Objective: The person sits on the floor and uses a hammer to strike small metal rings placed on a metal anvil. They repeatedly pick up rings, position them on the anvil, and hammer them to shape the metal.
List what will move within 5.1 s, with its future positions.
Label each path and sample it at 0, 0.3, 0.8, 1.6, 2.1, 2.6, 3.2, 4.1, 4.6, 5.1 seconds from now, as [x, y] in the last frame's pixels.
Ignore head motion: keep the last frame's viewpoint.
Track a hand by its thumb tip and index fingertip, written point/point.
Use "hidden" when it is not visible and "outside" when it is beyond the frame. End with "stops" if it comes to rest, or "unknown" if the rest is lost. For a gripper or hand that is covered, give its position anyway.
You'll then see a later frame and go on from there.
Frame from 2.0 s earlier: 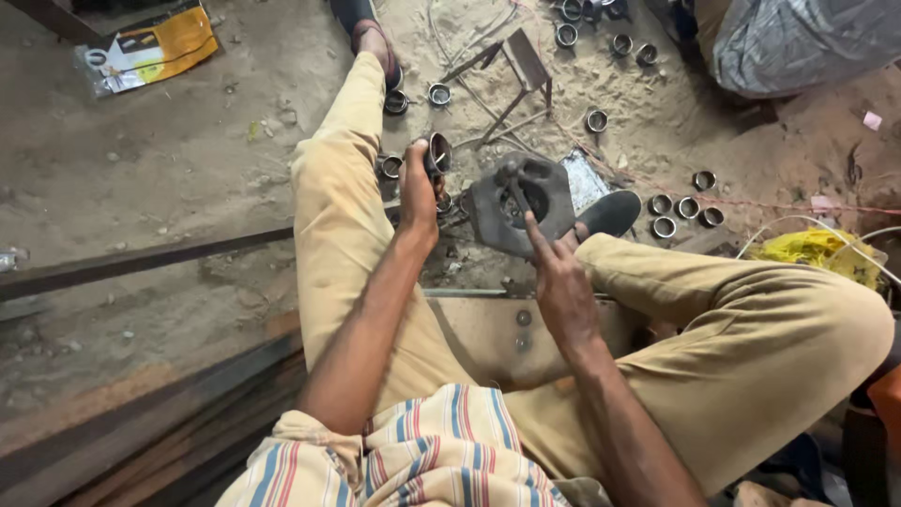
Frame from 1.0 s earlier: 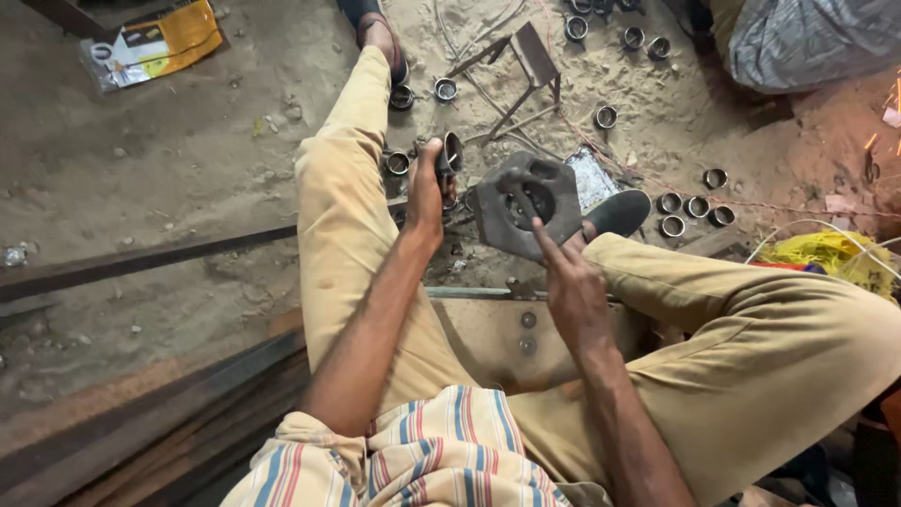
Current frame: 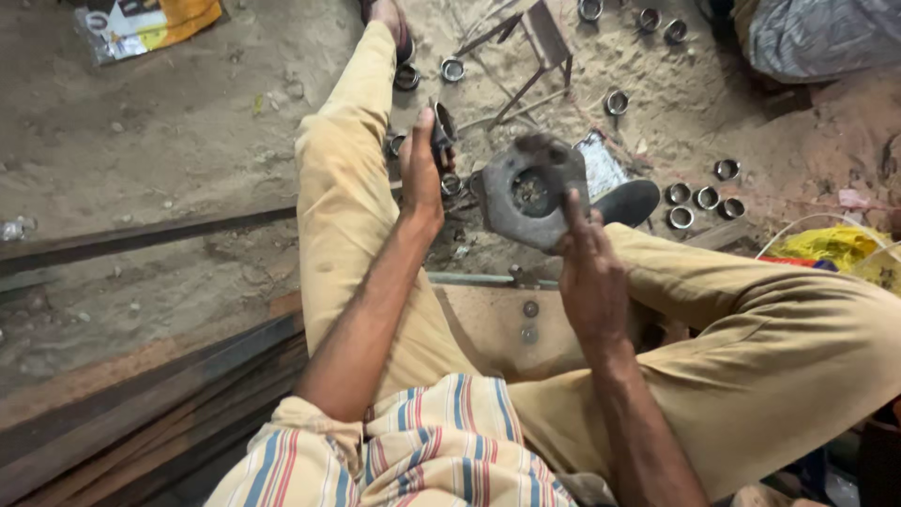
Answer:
ball-peen hammer: [559, 186] [552, 189] [586, 180] [565, 188] [602, 183] [604, 186] [545, 200] [539, 197] [563, 183] [572, 173]
right hand: [570, 243]/[574, 193] [564, 237]/[567, 203] [580, 227]/[582, 221] [567, 235]/[570, 227] [592, 230]/[594, 221] [589, 230]/[589, 223] [552, 237]/[557, 233] [554, 235]/[562, 230] [570, 234]/[578, 217] [574, 231]/[582, 209]

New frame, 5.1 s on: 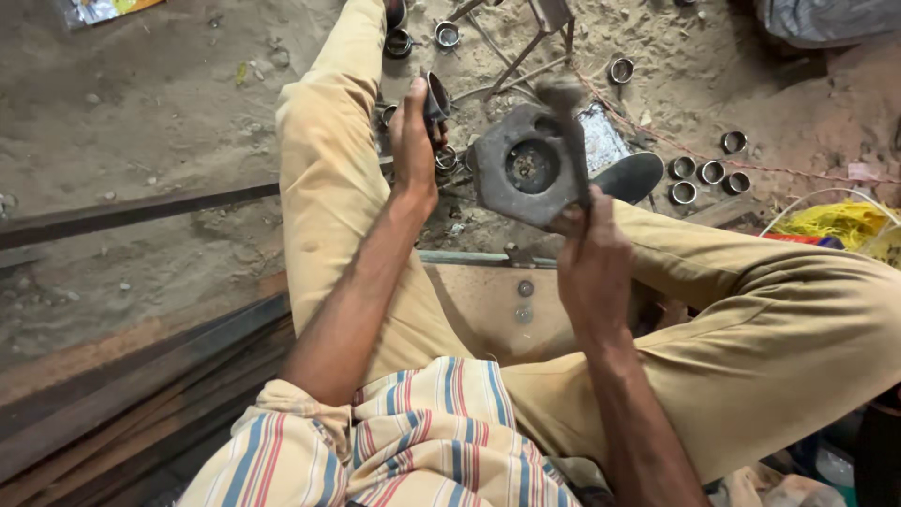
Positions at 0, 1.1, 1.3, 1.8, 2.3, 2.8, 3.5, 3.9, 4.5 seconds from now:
ball-peen hammer: [576, 148] [548, 171] [597, 143] [601, 159] [595, 159] [565, 165] [595, 149] stops
right hand: [577, 210]/[586, 187] [555, 214]/[564, 203] [591, 201]/[592, 192] [584, 207]/[589, 196] [576, 207]/[578, 206] [560, 210]/[592, 185] [593, 208]/[590, 213] [596, 205]/[593, 216] [594, 201]/[589, 208]

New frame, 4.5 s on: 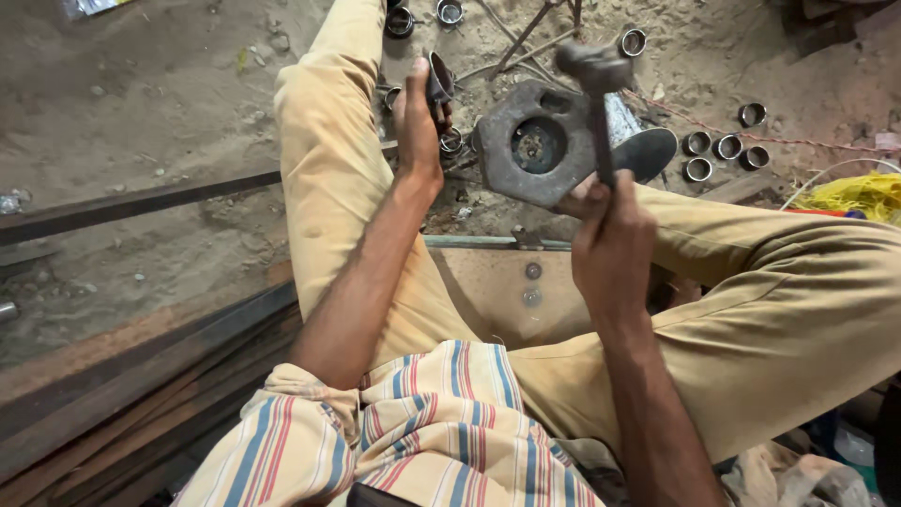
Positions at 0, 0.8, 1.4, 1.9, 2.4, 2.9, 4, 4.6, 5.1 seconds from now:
ball-peen hammer: [598, 121] [592, 122] [597, 119] [616, 111] [613, 109] [604, 114] [597, 125] [606, 160] [584, 175]
metal ring with rod through it: [439, 76] [436, 74] [431, 79] [433, 74] [433, 75] [434, 75] [433, 76] [455, 78] [486, 93]
left hand: [414, 63]/[438, 88] [409, 64]/[435, 88] [408, 63]/[436, 88] [407, 62]/[433, 88] [408, 60]/[436, 84] [408, 62]/[434, 88] [409, 64]/[436, 88] [432, 68]/[461, 77] [444, 83]/[499, 73]
right hand: [598, 181]/[593, 188] [605, 183]/[605, 197] [605, 183]/[603, 191] [609, 179]/[605, 181] [607, 177]/[606, 180] [603, 176]/[602, 174] [595, 178]/[590, 184] [623, 180]/[598, 215] [622, 184]/[579, 221]

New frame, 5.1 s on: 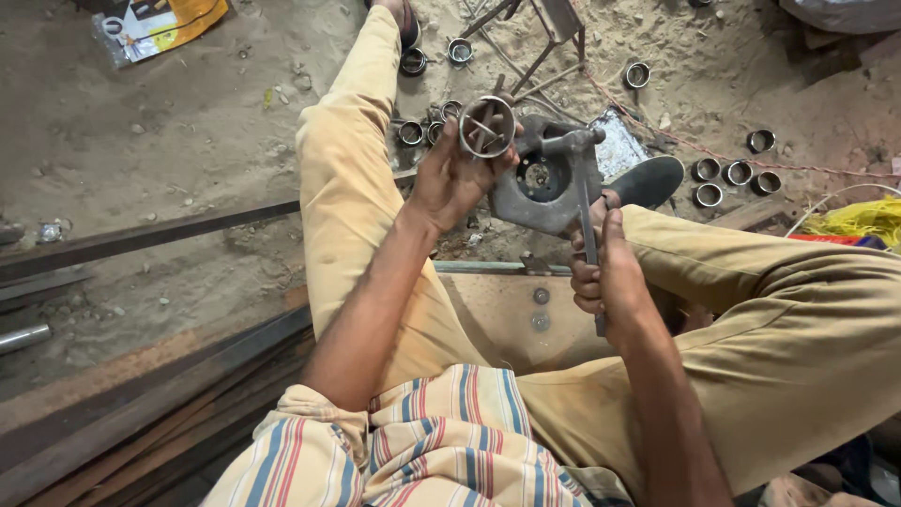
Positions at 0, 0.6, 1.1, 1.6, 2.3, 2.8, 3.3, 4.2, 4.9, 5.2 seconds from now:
ball-peen hammer: [583, 201] [591, 162] [605, 168] [597, 156] [689, 164] [598, 157] [593, 159] [563, 159] [608, 148] [559, 160]
metal ring with rod through it: [487, 127] [507, 141] [507, 141] [510, 146] [509, 141] [497, 133] [489, 118] [504, 136] stops
left hand: [447, 119]/[499, 108] [525, 168]/[514, 113] [522, 170]/[516, 111] [518, 171]/[515, 109] [521, 169]/[509, 108] [508, 154]/[487, 98] [499, 145]/[475, 91] [511, 163]/[503, 109] stops
right hand: [619, 210]/[580, 245] [596, 219]/[588, 216] [610, 233]/[609, 235] [606, 220]/[602, 224] [644, 232]/[639, 230] [601, 216]/[589, 228] [596, 214]/[585, 230] [578, 219]/[583, 199] [608, 232]/[601, 229] [568, 215]/[578, 198]

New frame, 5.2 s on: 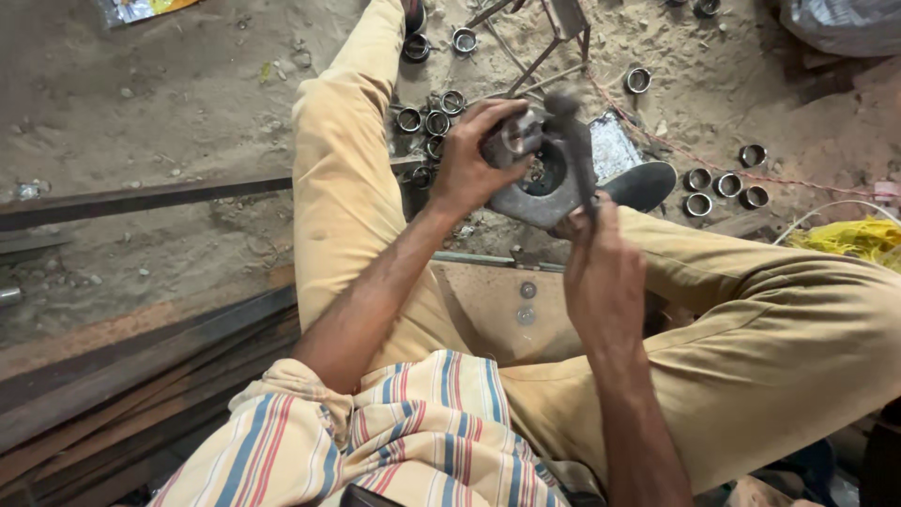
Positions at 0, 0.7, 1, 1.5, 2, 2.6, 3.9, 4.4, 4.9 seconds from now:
ball-peen hammer: [577, 158] [661, 150] [571, 164] [582, 154] [631, 148] [581, 146] [622, 147] stops
metal ring with rod through it: [521, 132] [511, 137] [514, 134] [512, 139] [514, 131] [519, 130] [503, 134] [512, 118] [509, 109]
left hand: [525, 164]/[524, 104] [524, 159]/[519, 103] [525, 162]/[521, 103] [526, 162]/[521, 101] [522, 158]/[517, 99] [526, 156]/[520, 97] [476, 148]/[527, 94] [489, 124]/[523, 98] [494, 121]/[510, 93]
right hand: [582, 213]/[593, 197] [639, 225]/[628, 231] [578, 222]/[590, 207] [584, 227]/[582, 218] [606, 219]/[602, 214] [578, 219]/[580, 214] [612, 207]/[595, 231] [610, 207]/[592, 228] [610, 208]/[591, 225]

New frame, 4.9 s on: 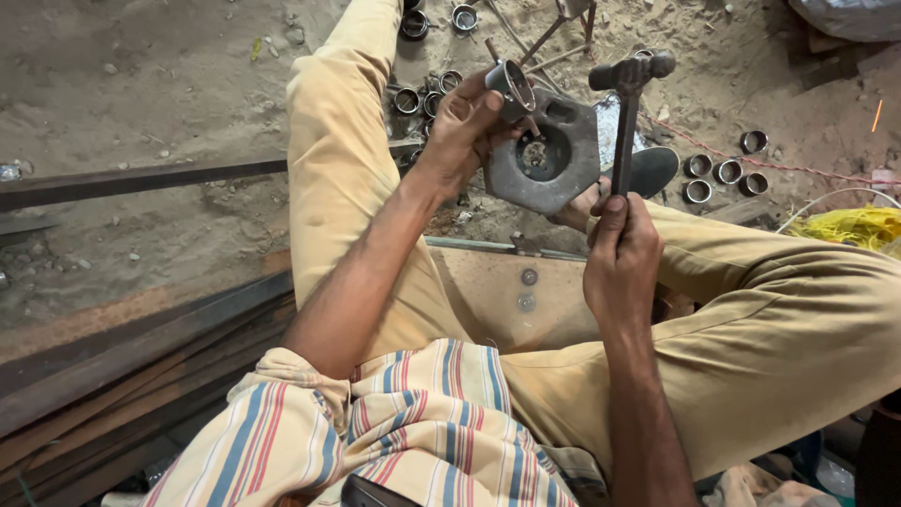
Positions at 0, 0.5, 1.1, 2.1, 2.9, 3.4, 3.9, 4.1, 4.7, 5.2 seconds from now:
ball-peen hammer: [625, 131] [607, 138] [570, 148] [608, 118] [592, 154] [604, 146] [595, 150] stops
metal ring with rod through it: [511, 89] [508, 97] [518, 112] [525, 107] [486, 101] [510, 103] [512, 108] [511, 109] [517, 122] [517, 118]
left hand: [496, 101]/[512, 72] [532, 131]/[504, 79] [545, 141]/[507, 84] [541, 137]/[512, 84] [499, 111]/[471, 62] [523, 132]/[486, 77] [532, 135]/[510, 73] [531, 134]/[511, 73] [537, 149]/[515, 77] [535, 152]/[515, 88]
right hand: [615, 194]/[594, 211] [604, 197]/[590, 213] [578, 203]/[572, 208] [600, 178]/[591, 192] [602, 207]/[599, 194] [606, 203]/[592, 205] [601, 205]/[587, 211] stops

